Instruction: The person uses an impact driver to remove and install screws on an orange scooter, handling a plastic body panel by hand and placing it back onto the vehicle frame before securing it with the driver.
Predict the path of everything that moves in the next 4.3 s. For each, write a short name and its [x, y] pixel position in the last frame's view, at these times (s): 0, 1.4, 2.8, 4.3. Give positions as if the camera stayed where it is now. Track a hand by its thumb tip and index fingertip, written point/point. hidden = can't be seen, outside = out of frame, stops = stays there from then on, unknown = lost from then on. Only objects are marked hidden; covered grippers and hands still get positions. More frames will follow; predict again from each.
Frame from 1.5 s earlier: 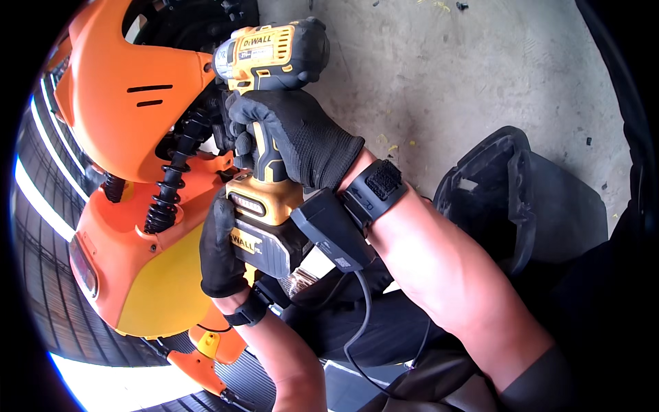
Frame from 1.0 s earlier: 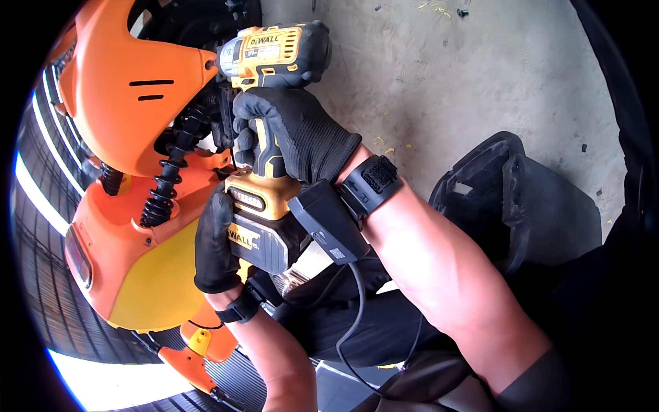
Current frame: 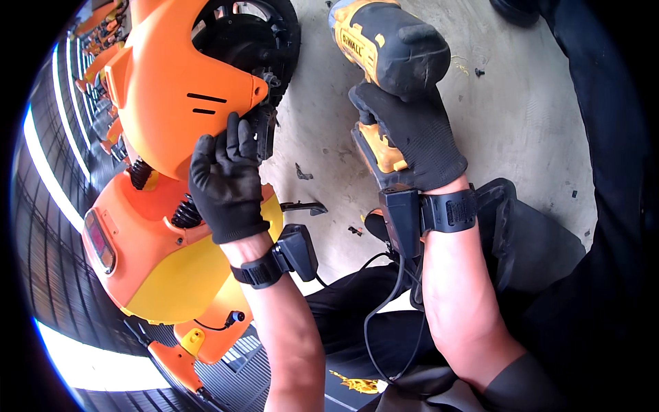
yellow and black DeWalt impact driver: [389, 93] [322, 167] [322, 138] [316, 145]
left hand: [203, 141]/[214, 122] [271, 217]/[283, 198] [296, 202]/[306, 190] [277, 194]/[295, 181]
right hand: [363, 113]/[357, 86] [307, 157]/[296, 157] [301, 148]/[298, 142] [300, 161]/[295, 156]

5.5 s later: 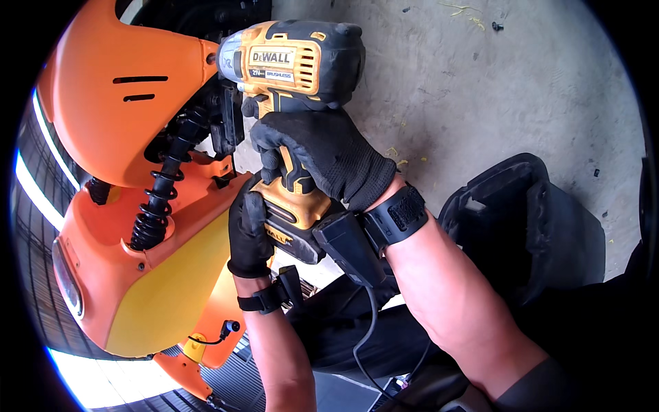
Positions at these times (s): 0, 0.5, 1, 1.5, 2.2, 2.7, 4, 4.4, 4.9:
yellow and black DeWalt impact driver: [288, 129] [287, 129] [288, 130] [337, 94] hidden hidden hidden hidden hidden
left hand: [263, 200]/[270, 178] [254, 197]/[269, 179] [263, 201]/[267, 177] [246, 170]/[258, 151] [131, 139]/[140, 119] [186, 139]/[195, 117] [525, 303]/[548, 264] [537, 269]/[542, 217] [522, 274]/[533, 236]
right hand: [265, 146]/[257, 144] [265, 147]/[258, 144] [264, 148]/[255, 138] [311, 115]/[309, 90] unknown

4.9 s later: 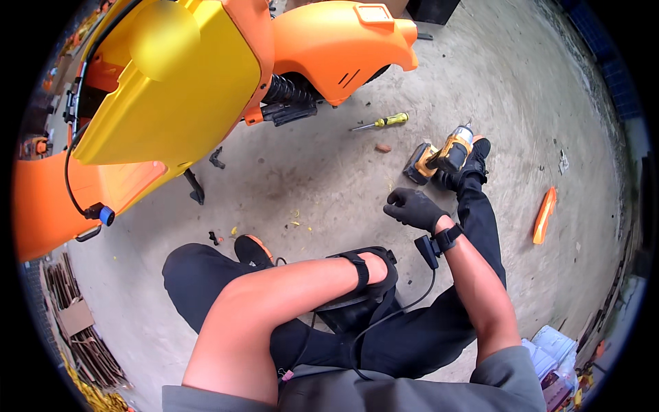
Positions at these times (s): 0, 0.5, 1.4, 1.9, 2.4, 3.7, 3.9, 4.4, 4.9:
long orange plastic body panel: [545, 214] [545, 214] [545, 214] [545, 214] [572, 214] [395, 127] [358, 134] [310, 132] [312, 150]
left hand: [373, 299]/[378, 285] [394, 295]/[391, 288] [397, 241]/[383, 235] [371, 251]/[362, 245] [397, 233]/[388, 223] [448, 155]/[381, 103] [383, 137]/[330, 121] [238, 176]/[267, 161] [255, 176]/[276, 170]
right hand: [388, 209]/[394, 206] [348, 180]/[352, 174] [629, 199]/[623, 191] [525, 245]/[530, 246] [546, 236]/[545, 238] [450, 128]/[449, 111] [326, 175]/[324, 153] [398, 135]/[408, 135] [370, 146]/[363, 140]

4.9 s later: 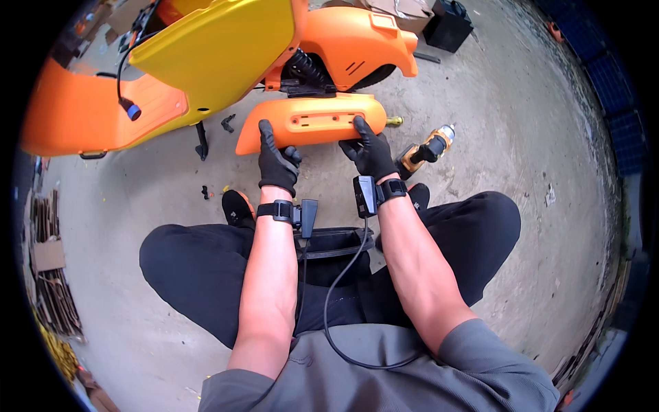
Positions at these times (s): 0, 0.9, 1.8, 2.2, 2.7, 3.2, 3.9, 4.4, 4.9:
long orange plastic body panel: [312, 121] [284, 166] [288, 147] [293, 127] [297, 111] [308, 108] stops
left hand: [263, 122]/[280, 126] [264, 169]/[266, 171] [264, 154]/[267, 154] [266, 137]/[270, 132] [274, 117]/[278, 115] [283, 111]/[288, 109] [276, 99]/[288, 103] [271, 95]/[284, 105] [278, 90]/[289, 97]
right hand: [360, 119]/[356, 119] [320, 177]/[317, 187] [383, 184]/[387, 185] [357, 160]/[360, 157] [363, 109]/[354, 111] [351, 103]/[357, 102] [351, 102]/[355, 102] [352, 101]/[359, 104] [352, 95]/[357, 96]

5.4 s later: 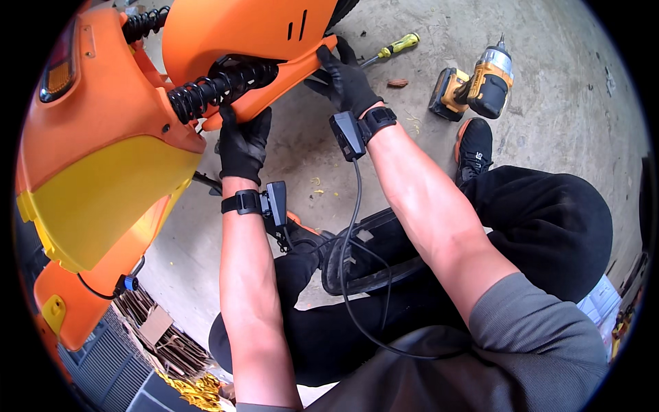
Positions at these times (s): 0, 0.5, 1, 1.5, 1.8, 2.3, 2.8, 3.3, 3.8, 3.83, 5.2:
long orange plastic body panel: [276, 88] [276, 85] [276, 83] [279, 82] [279, 82] [275, 83] [275, 81] [276, 84] [282, 78] [282, 75] [275, 88]
left hand: [224, 106]/[241, 97] [225, 102]/[243, 100] [238, 103]/[243, 116] [234, 103]/[248, 120] [236, 107]/[241, 117] [239, 116]/[233, 124] [223, 116]/[216, 123] [234, 116]/[202, 110] [275, 121]/[278, 87] [278, 117]/[283, 84] [250, 133]/[237, 101]
right hand: [322, 49]/[331, 38] [318, 51]/[332, 40] [318, 49]/[333, 40] [317, 49]/[333, 41] [319, 48]/[332, 39] [321, 48]/[329, 42] [322, 45]/[326, 41] [317, 46]/[327, 40] [318, 47]/[324, 41] [317, 47]/[324, 41] [321, 45]/[311, 45]

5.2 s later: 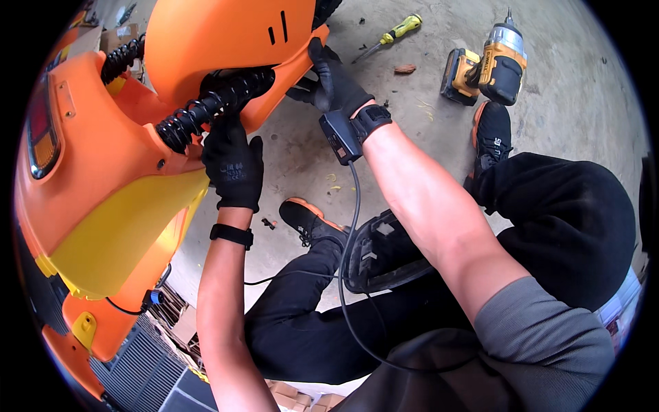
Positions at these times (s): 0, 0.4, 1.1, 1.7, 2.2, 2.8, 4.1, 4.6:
long orange plastic body panel: [274, 93] [274, 91] [277, 86] [279, 81] [266, 89] [282, 79] [277, 81] [272, 80]
left hand: [256, 140]/[237, 111] [252, 122]/[237, 96] [261, 110]/[235, 98] [260, 108]/[235, 94] [251, 112]/[225, 99] [265, 106]/[236, 97] [263, 107]/[233, 92] [256, 108]/[228, 99]
right hand: [314, 41]/[306, 41] [317, 41]/[306, 41] [329, 47]/[318, 52] [353, 61]/[350, 61] [360, 12]/[356, 11] [362, 21]/[360, 19] [302, 98]/[299, 91] [289, 87]/[286, 82]

